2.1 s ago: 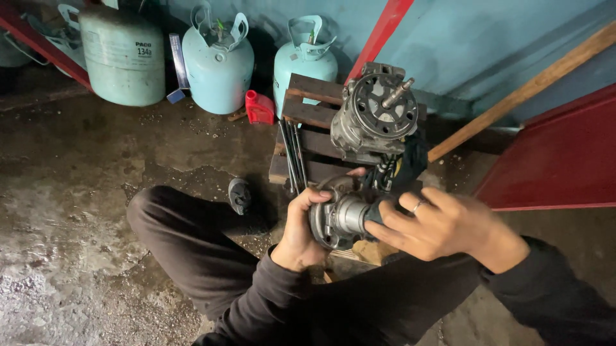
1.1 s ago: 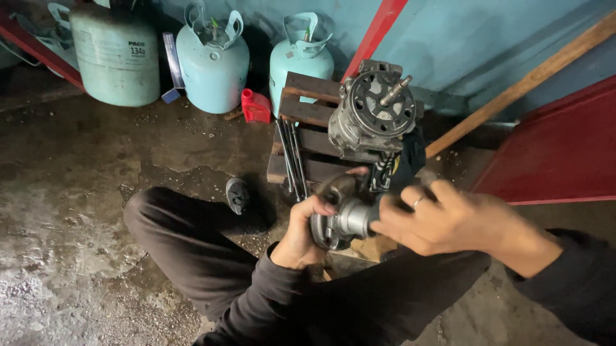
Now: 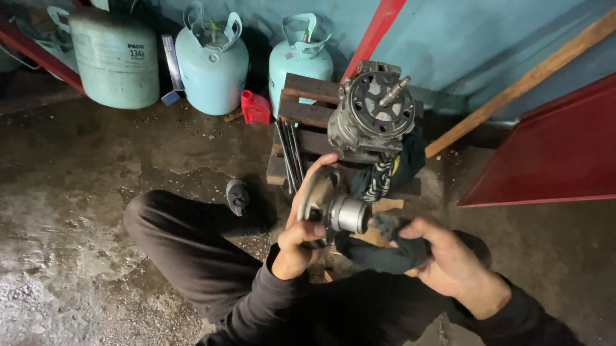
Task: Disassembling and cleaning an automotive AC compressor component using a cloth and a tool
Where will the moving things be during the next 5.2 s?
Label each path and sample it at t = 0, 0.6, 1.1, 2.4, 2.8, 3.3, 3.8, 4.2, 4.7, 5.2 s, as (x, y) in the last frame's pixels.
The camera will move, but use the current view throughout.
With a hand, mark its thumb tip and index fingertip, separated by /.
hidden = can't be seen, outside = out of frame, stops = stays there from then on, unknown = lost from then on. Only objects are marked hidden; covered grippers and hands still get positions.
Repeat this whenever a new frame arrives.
round metal compressor front housing: (329, 209) (328, 208) (326, 207) (332, 215) stops
dark cloth with white pattern: (390, 250) (402, 232) (415, 210) (411, 230) (394, 270) (359, 272) (362, 273) (358, 268) (404, 267) (379, 254)
left hand: (318, 240)/(337, 157) (310, 235)/(334, 155) (301, 211)/(341, 155) (295, 206)/(360, 164) (296, 216)/(359, 167) (306, 221)/(353, 178) (309, 227)/(363, 176) (311, 231)/(355, 181) (306, 224)/(356, 167) (309, 235)/(355, 167)
right hand: (409, 230)/(379, 221) (420, 224)/(394, 206) (413, 223)/(421, 205) (413, 243)/(410, 223) (382, 282)/(368, 242) (363, 287)/(354, 251) (367, 290)/(358, 254) (361, 282)/(364, 259) (392, 275)/(393, 252) (372, 254)/(370, 244)

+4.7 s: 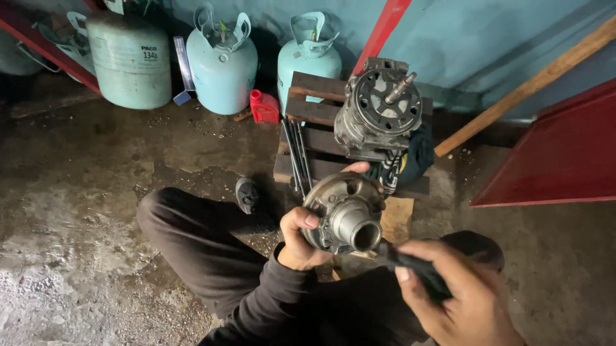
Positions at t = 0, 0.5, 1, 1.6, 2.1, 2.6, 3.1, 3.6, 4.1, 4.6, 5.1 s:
round metal compressor front housing: (344, 213) (344, 214) (344, 215) (341, 216) (341, 216) (340, 220) (329, 213) (334, 216) (339, 216) (348, 226) (329, 218)
dark cloth with white pattern: (414, 266) (389, 253) (386, 256) (387, 253) (420, 244) (385, 226) (399, 252) (392, 242) (387, 252) (386, 271) (396, 254)
left hand: (315, 221)/(366, 166) (318, 233)/(364, 165) (317, 244)/(360, 167) (319, 253)/(353, 169) (318, 249)/(350, 167) (320, 255)/(352, 170) (307, 235)/(339, 157) (309, 245)/(345, 163) (324, 254)/(347, 173) (340, 266)/(355, 196) (325, 260)/(330, 185)
right hand: (401, 274)/(403, 251) (381, 253)/(379, 242) (377, 264)/(379, 261) (385, 263)/(367, 243) (408, 256)/(415, 221) (376, 239)/(374, 222) (397, 254)/(406, 242) (384, 247)/(404, 231) (372, 253)/(365, 245) (405, 238)/(397, 240) (425, 236)/(426, 251)

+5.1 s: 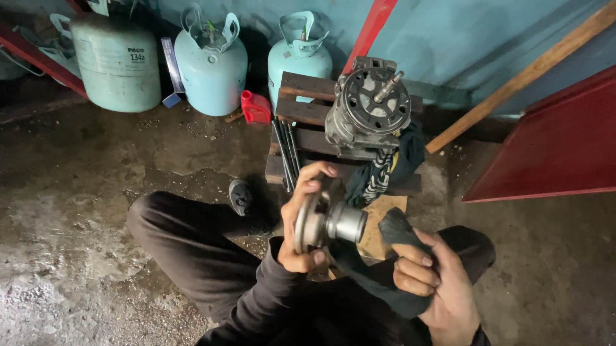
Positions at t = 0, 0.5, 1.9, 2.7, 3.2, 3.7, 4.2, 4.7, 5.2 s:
round metal compressor front housing: (325, 218) (320, 204) (310, 184) (314, 188) (318, 191) (315, 199) (314, 193) (308, 190) (301, 193)
dark cloth with white pattern: (393, 252) (408, 216) (360, 213) (363, 202) (364, 171) (338, 178) (353, 188) (362, 208) (367, 206)
left hand: (322, 260)/(325, 185) (299, 224)/(322, 152) (292, 214)/(313, 140) (286, 196)/(325, 140) (281, 177)/(337, 145) (294, 172)/(336, 168) (293, 187)/(330, 149) (297, 219)/(312, 143) (296, 228)/(297, 150)
right hand: (421, 233)/(423, 248) (413, 230)/(413, 211) (368, 210)/(363, 215) (363, 213)/(367, 189) (375, 176)/(363, 157) (355, 195)/(332, 191) (360, 214)/(350, 195) (366, 208)/(354, 203) (388, 209)/(370, 211)

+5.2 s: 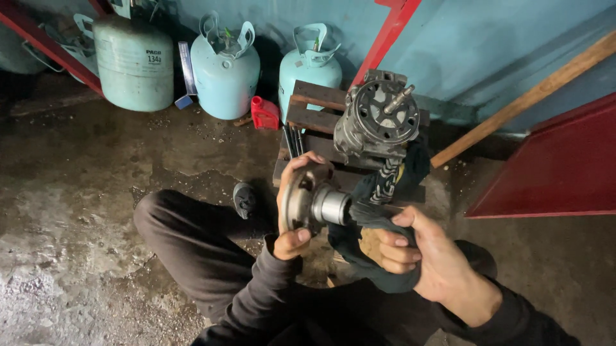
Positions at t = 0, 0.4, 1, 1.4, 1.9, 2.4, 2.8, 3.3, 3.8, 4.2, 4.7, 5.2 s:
round metal compressor front housing: (313, 202) (307, 201) (320, 210) (317, 207) (317, 203) (321, 203) (322, 201) (321, 207) (325, 208) (323, 209) (296, 201) (294, 198)
dark cloth with white pattern: (375, 218) (381, 212) (360, 193) (364, 199) (358, 238) (384, 228) (341, 225) (340, 227) (336, 233) (335, 238) (350, 223) (390, 192)
left hand: (307, 236)/(311, 160) (285, 222)/(304, 151) (291, 195)/(337, 165) (295, 204)/(329, 161) (302, 227)/(322, 156) (313, 232)/(326, 156) (318, 229)/(323, 161) (297, 211)/(318, 159) (276, 193)/(321, 157) (268, 195)/(317, 158) (265, 194)/(294, 149) (252, 189)/(290, 146)
right hand: (397, 222)/(378, 223) (405, 219)/(387, 214) (376, 209)/(339, 198) (388, 217)/(351, 200) (357, 232)/(343, 228) (406, 227)/(400, 240) (342, 248)/(340, 212) (344, 247)/(324, 218) (332, 255)/(324, 223) (328, 259)/(321, 231) (366, 245)/(354, 223) (423, 143)/(437, 118)

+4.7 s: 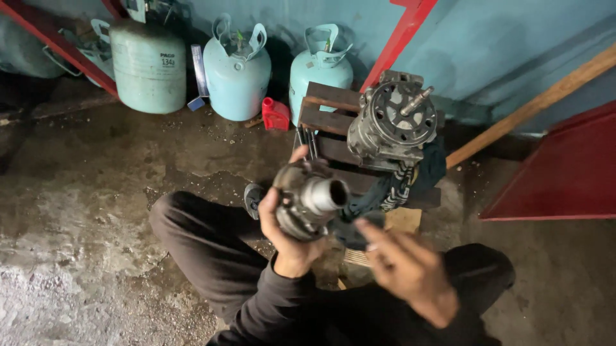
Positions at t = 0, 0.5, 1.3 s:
dark cloth with white pattern: (361, 221) (401, 191) (403, 191)
left hand: (277, 191)/(306, 146) (264, 186)/(301, 143) (272, 175)/(308, 138)
right hand: (377, 244)/(366, 222) (435, 141)/(451, 115) (424, 161)/(436, 137)

